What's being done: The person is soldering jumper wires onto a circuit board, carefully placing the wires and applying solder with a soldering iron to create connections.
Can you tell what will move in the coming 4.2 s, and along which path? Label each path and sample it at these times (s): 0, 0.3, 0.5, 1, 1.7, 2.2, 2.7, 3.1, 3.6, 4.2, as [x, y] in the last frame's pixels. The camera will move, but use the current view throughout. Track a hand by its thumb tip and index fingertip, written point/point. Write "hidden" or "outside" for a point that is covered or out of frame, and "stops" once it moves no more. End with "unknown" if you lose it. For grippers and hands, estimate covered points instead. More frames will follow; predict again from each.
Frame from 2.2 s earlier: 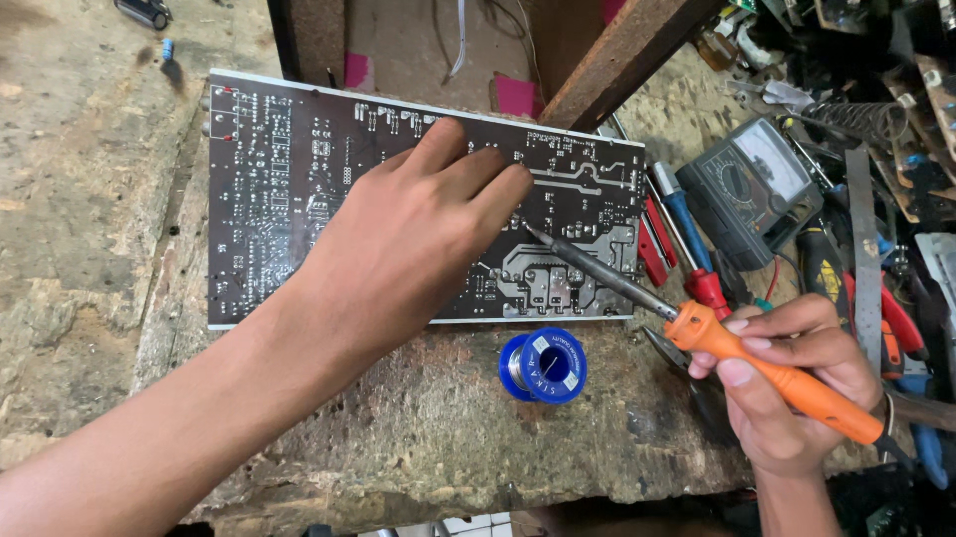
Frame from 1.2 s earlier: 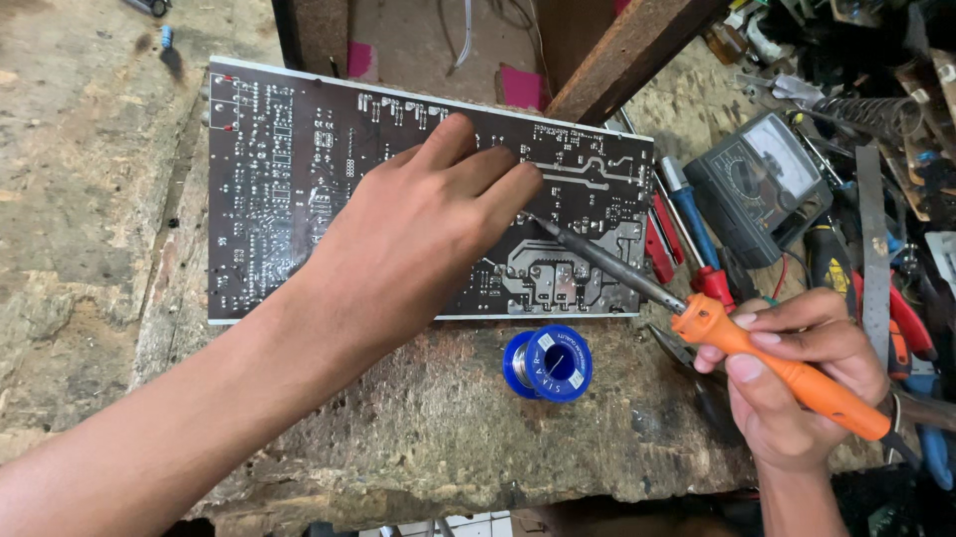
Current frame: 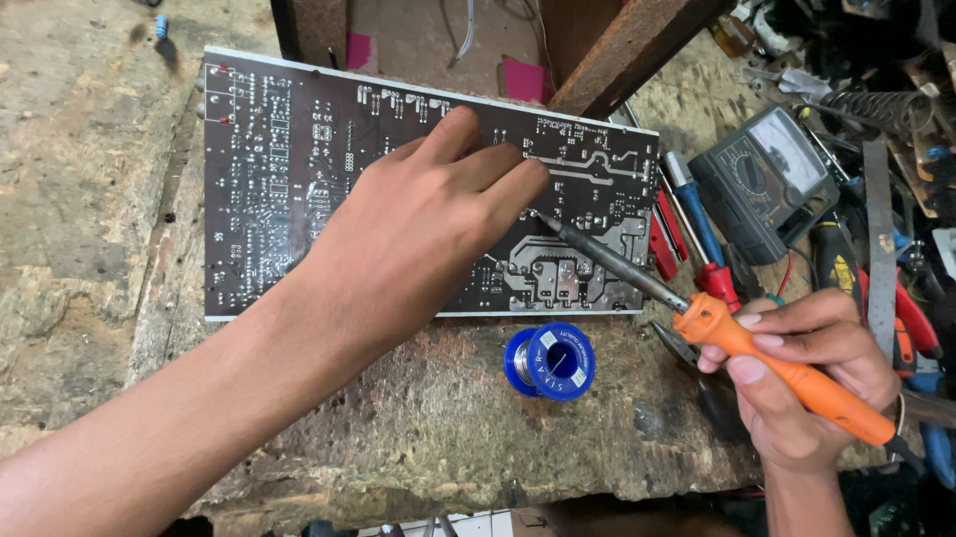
orange soldering iron: [714, 325] [716, 326] [718, 324] [714, 328] [714, 327] [735, 319] [741, 320] stops
right hand: [743, 361]/[768, 350] [746, 363]/[771, 352] [750, 360]/[775, 354] [741, 361]/[763, 355] [740, 361]/[766, 355] [767, 359]/[800, 352] [776, 358]/[800, 352] stops

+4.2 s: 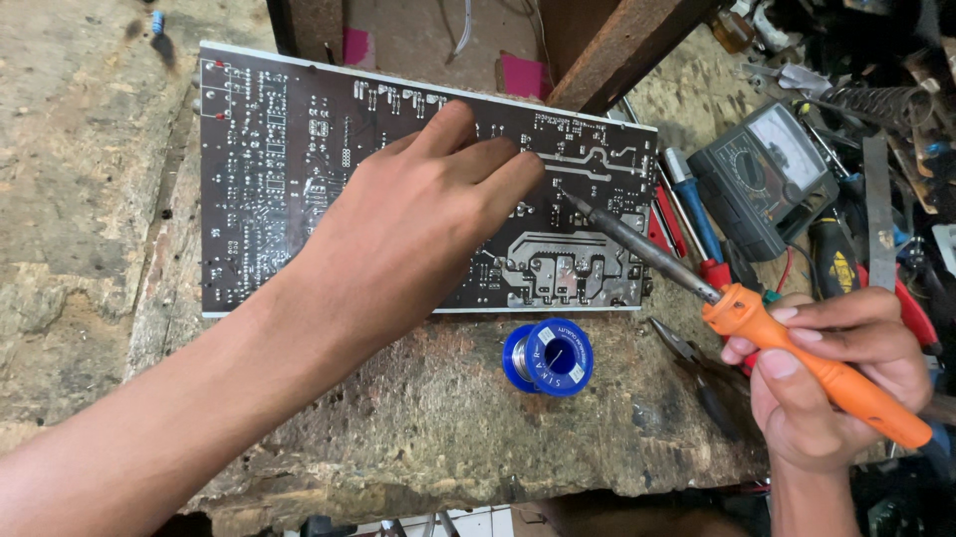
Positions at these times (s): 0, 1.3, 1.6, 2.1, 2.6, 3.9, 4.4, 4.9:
orange soldering iron: [742, 316] [776, 320] [810, 328] [822, 321] [841, 328] outside outside outside
thin white jumper wire: hidden [471, 221] [487, 231] [501, 234] [478, 224] [585, 168] [542, 190] [503, 210]
left hand: [433, 197]/[495, 188] [425, 227]/[401, 258] [453, 248]/[452, 279] [486, 290]/[488, 296] [351, 253]/[445, 229] [581, 168]/[550, 181] [512, 182]/[486, 173] [484, 194]/[468, 178]
right hand: [774, 350]/[804, 347] [808, 354]/[840, 355] [844, 360]/[866, 367] [858, 361]/[890, 363] [879, 370]/[895, 372] outside outside outside

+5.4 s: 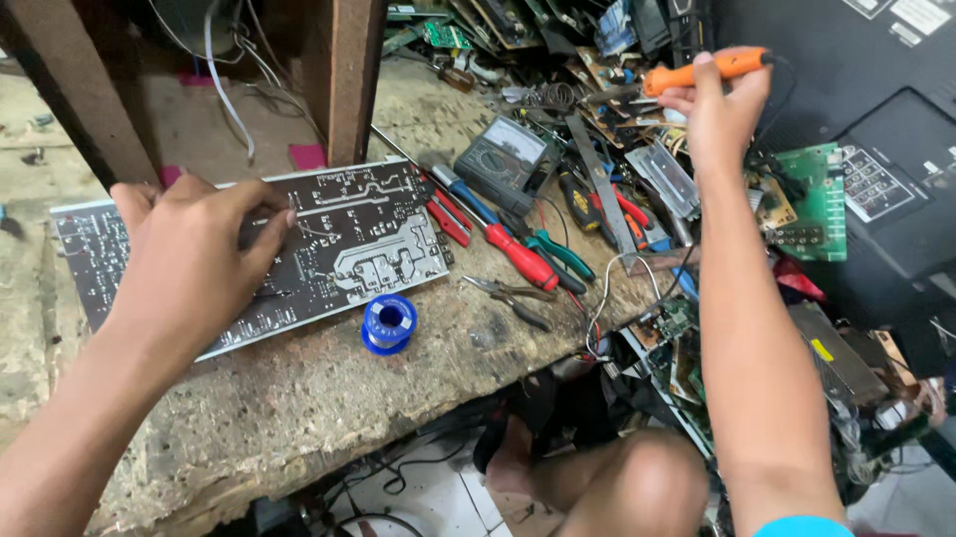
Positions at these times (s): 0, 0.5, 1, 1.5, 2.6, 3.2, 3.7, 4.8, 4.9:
orange soldering iron: [665, 81] [621, 81] [572, 89] [569, 98] stops
dark circuit board: [261, 261] [261, 261] [261, 261] [261, 261] [261, 261] [261, 261] [272, 252] [258, 317] [254, 315]
blue solder spool: [388, 325] [388, 325] [388, 325] [388, 325] [388, 325] [388, 325] [388, 325] [410, 343] [435, 315]
red utility knife: [445, 213] [445, 213] [445, 213] [445, 213] [505, 148] [469, 202] [436, 215] [433, 325] [466, 287]
thin white jumper wire: [303, 224] [321, 225] [314, 231] [317, 223] [339, 219] [336, 228] [292, 224] [280, 268] [279, 267]
left hand: [291, 225]/[275, 218] [314, 230]/[299, 227] [305, 237]/[300, 237] [313, 233]/[304, 237] [338, 231]/[337, 229] [332, 242]/[336, 237] [255, 212]/[246, 212] [271, 237]/[271, 241] [275, 237]/[271, 242]
right hand: [705, 59]/[717, 61] [652, 62]/[664, 65] [591, 79]/[604, 76] [502, 188]/[497, 173] [525, 171]/[526, 168] [437, 217]/[433, 207] [416, 229]/[424, 209] [407, 358]/[397, 316] [437, 322]/[422, 286]

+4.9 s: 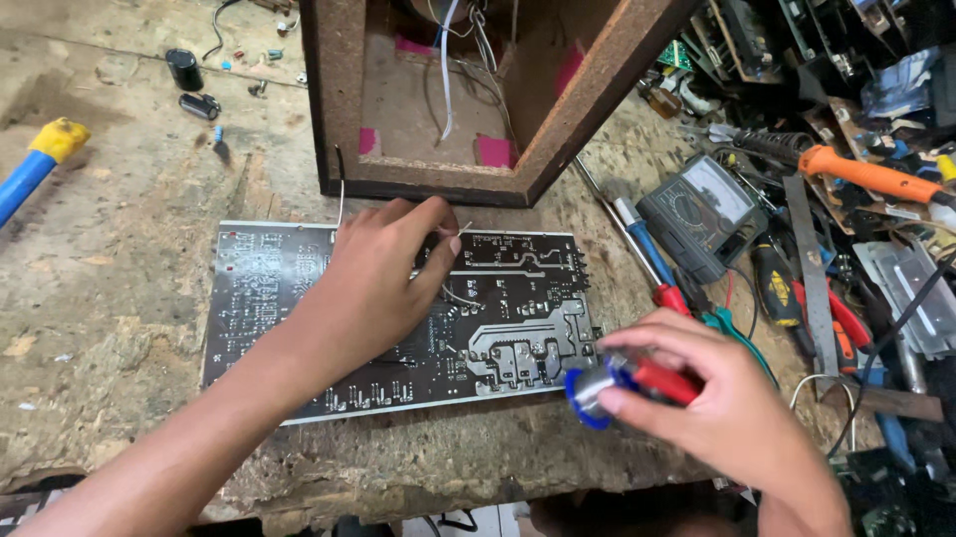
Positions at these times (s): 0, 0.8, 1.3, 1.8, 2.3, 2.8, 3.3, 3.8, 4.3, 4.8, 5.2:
dark circuit board: [405, 318] [405, 336] [419, 351] [402, 340] stops
blue solder spool: [600, 391] [648, 295] [644, 286] stops
red utility knife: [657, 377] [692, 325] [658, 365] [593, 383] [574, 371] [581, 377] [587, 381] [585, 383] [665, 345] [596, 397] [587, 394]
thin white jumper wire: [447, 274] [457, 285] [519, 291] [549, 314] [544, 298] [552, 307] [555, 312] [553, 313] [559, 332] [558, 318] [555, 319]
left hand: [455, 242]/[447, 244] [464, 254]/[459, 256] [513, 306]/[519, 306] [543, 323]/[551, 322] [533, 306]/[540, 308] [541, 312]/[547, 315] [545, 321]/[549, 321] [545, 322]/[546, 322] [550, 345]/[550, 341] [546, 332]/[552, 326] [546, 331]/[550, 326]
right hand: [603, 404]/[596, 351] [662, 370]/[693, 309] [624, 351]/[636, 344] [584, 366]/[561, 331] [569, 361]/[553, 311] [575, 365]/[554, 313] [581, 373]/[557, 318] [579, 373]/[558, 319] [670, 327]/[660, 264] [585, 379]/[558, 319] [576, 384]/[554, 325]

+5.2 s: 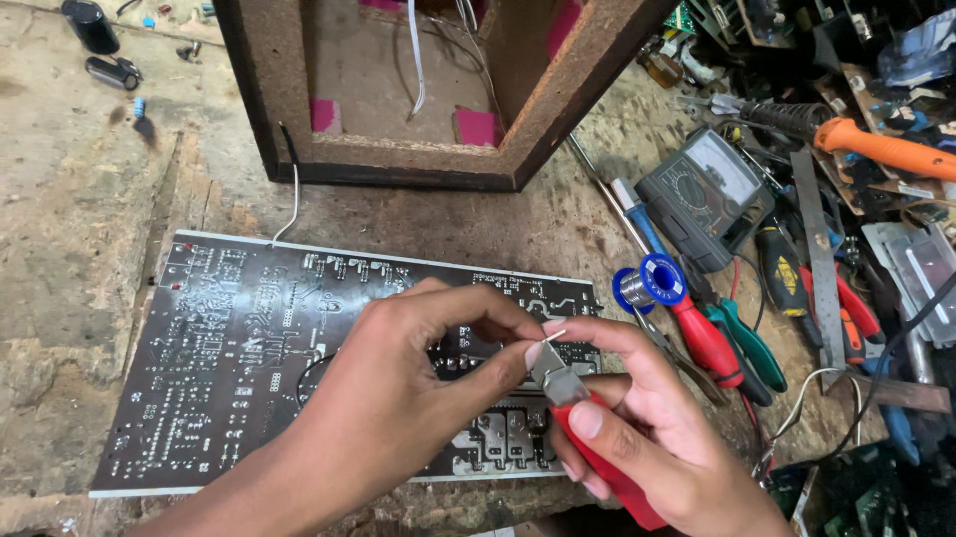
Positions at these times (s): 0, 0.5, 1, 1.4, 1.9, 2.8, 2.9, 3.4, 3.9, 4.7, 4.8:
red utility knife: [589, 425] [592, 425] [711, 371] [599, 435] [582, 418] [580, 424] [580, 423] [585, 418] [585, 415] [595, 423] [589, 424]
left hand: [540, 353]/[544, 344] [542, 355]/[545, 350] [515, 370]/[526, 353] [543, 357]/[547, 348] [543, 357]/[545, 358] [541, 355]/[544, 351] [539, 356]/[540, 352] [538, 359]/[551, 347] [538, 353]/[546, 348] [547, 341]/[541, 362] [545, 339]/[544, 364]
right hand: [576, 414]/[548, 336] [585, 406]/[559, 334] [720, 324]/[703, 241] [598, 412]/[557, 356] [574, 397]/[551, 331] [567, 404]/[537, 308] [568, 401]/[539, 306] [577, 399]/[544, 315] [577, 391]/[554, 305] [585, 399]/[558, 299] [581, 405]/[545, 311]

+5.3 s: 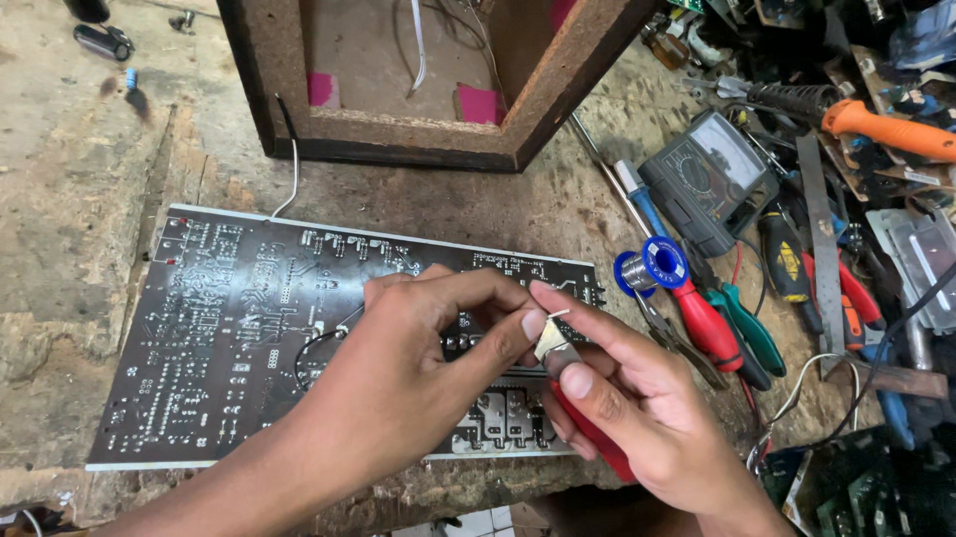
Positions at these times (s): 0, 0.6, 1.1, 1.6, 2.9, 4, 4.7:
red utility knife: [581, 398] [648, 366] [583, 405] [583, 401] [589, 386] stops
left hand: [541, 323]/[546, 342] [543, 323]/[542, 339] [546, 332]/[554, 354] [550, 333]/[554, 357] [550, 348]/[558, 338] [540, 340]/[551, 341] [538, 322]/[544, 321]
right hand: [569, 378]/[538, 291] [643, 332]/[614, 242] [569, 381]/[540, 293] [570, 381]/[544, 296] [585, 376]/[578, 350] [577, 367]/[571, 347] [594, 377]/[583, 350]

